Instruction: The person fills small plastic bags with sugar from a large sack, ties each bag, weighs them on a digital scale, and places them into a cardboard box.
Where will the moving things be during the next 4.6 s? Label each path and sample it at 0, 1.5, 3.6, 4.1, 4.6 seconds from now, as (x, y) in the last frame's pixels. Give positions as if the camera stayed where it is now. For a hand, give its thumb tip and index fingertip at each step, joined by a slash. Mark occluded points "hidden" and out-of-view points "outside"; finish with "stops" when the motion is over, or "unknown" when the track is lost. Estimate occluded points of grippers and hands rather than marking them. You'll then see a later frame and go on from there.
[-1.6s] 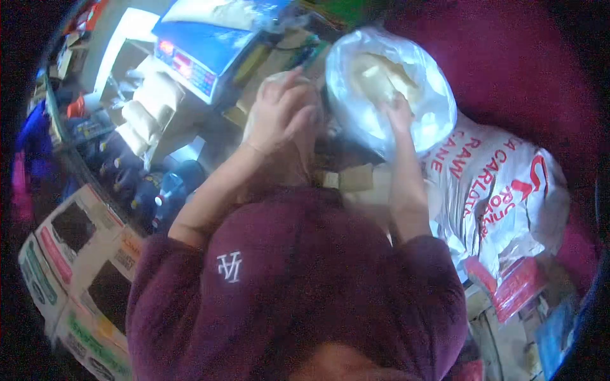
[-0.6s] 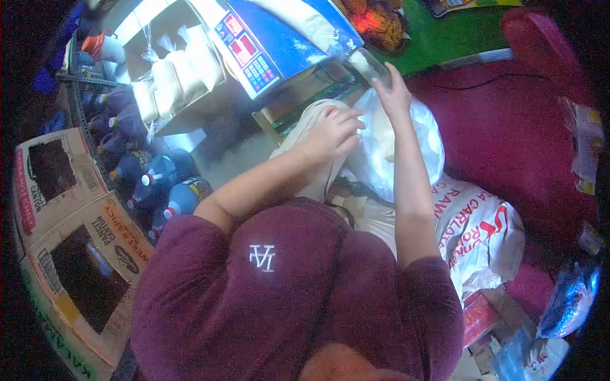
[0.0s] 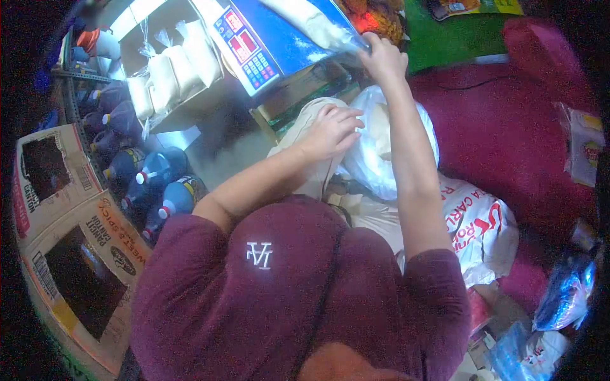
small clear plastic bag of sugar: (310, 19) (296, 11) hidden hidden (381, 158)
small clear plastic scoop: (355, 44) (381, 130) stops
left hand: (355, 136)/(359, 127) (356, 56)/(360, 30) unknown
right hand: (360, 53)/(368, 38) (422, 215)/(443, 217) unknown

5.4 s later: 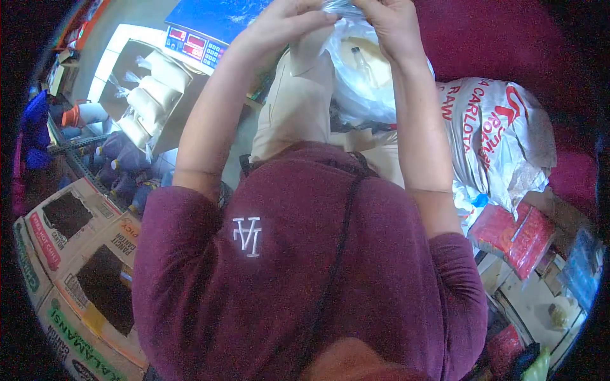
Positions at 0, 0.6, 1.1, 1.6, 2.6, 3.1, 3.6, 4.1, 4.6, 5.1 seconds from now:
small clear plastic bag of sugar: (311, 48) (318, 46) (323, 43) (302, 42) (304, 63) (306, 59) (312, 55) (313, 58) (320, 48) (312, 56)
left hand: (334, 15)/(333, 16) (331, 18)/(335, 20) (323, 25)/(324, 21) (301, 25)/(298, 24) (313, 36)/(312, 16) (329, 39)/(334, 31) (331, 39)/(333, 36) (328, 37)/(333, 35) (317, 37)/(326, 38) (319, 43)/(323, 49)
right hand: outside outside (289, 69)/(314, 28) (279, 68)/(296, 34) (298, 7)/(305, 9) outside/(312, 6) outside outside outside (366, 2)/outside

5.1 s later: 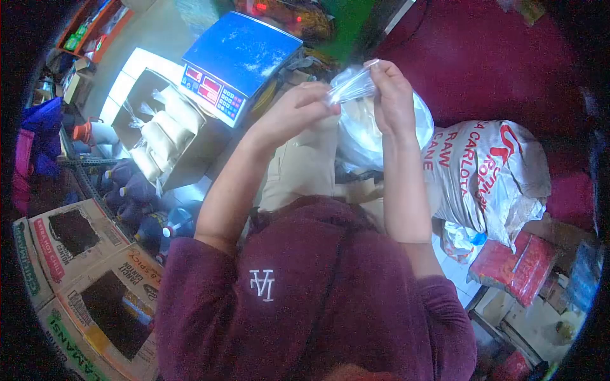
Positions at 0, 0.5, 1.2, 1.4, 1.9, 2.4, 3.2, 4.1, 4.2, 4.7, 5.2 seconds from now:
small clear plastic bag of sugar: (324, 119) (335, 112) (356, 90) (358, 89) (363, 89) (347, 103) (350, 102) (355, 111) (350, 117) (328, 145) (325, 145)
left hand: (331, 109)/(334, 112) (337, 84)/(342, 85) (309, 33)/(323, 32) (313, 30)/(329, 32) (358, 94)/(361, 87) (367, 87)/(369, 80) (332, 68)/(347, 64) (303, 57)/(322, 58) (312, 63)/(328, 68) (337, 138)/(342, 131) (347, 131)/(349, 118)
right hand: (373, 65)/(367, 62) (401, 60)/(389, 51) (364, 154)/(399, 112) (402, 143)/(407, 98) (364, 107)/(373, 80) (367, 55)/(351, 42) (420, 84)/(387, 72) (392, 156)/(388, 112) (388, 150)/(367, 118) (366, 126)/(343, 157) (396, 132)/(395, 123)

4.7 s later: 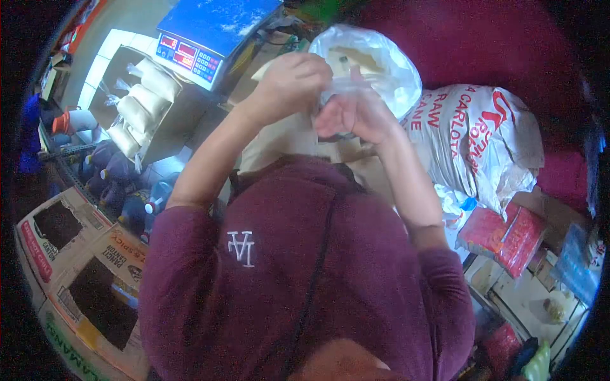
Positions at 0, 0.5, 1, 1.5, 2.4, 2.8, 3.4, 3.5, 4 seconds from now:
small clear plastic bag of sugar: (310, 95) (306, 94) (513, 104) (304, 74) (298, 74) (314, 74) (319, 69) (317, 70) (294, 68)
left hand: (319, 87)/(324, 79) (330, 80)/(332, 67) (498, 86)/(504, 77) (312, 73)/(315, 66) (298, 53)/(293, 48) (315, 56)/(324, 50) (324, 67)/(322, 62) (320, 68)/(319, 62) (294, 46)/(298, 45)
right hand: (351, 74)/(326, 107) (384, 80)/(383, 70) (420, 79)/(415, 68) (331, 86)/(329, 77) (304, 58)/(310, 51) (321, 59)/(325, 54) (336, 67)/(333, 59) (334, 68)/(331, 60) (313, 59)/(313, 52)

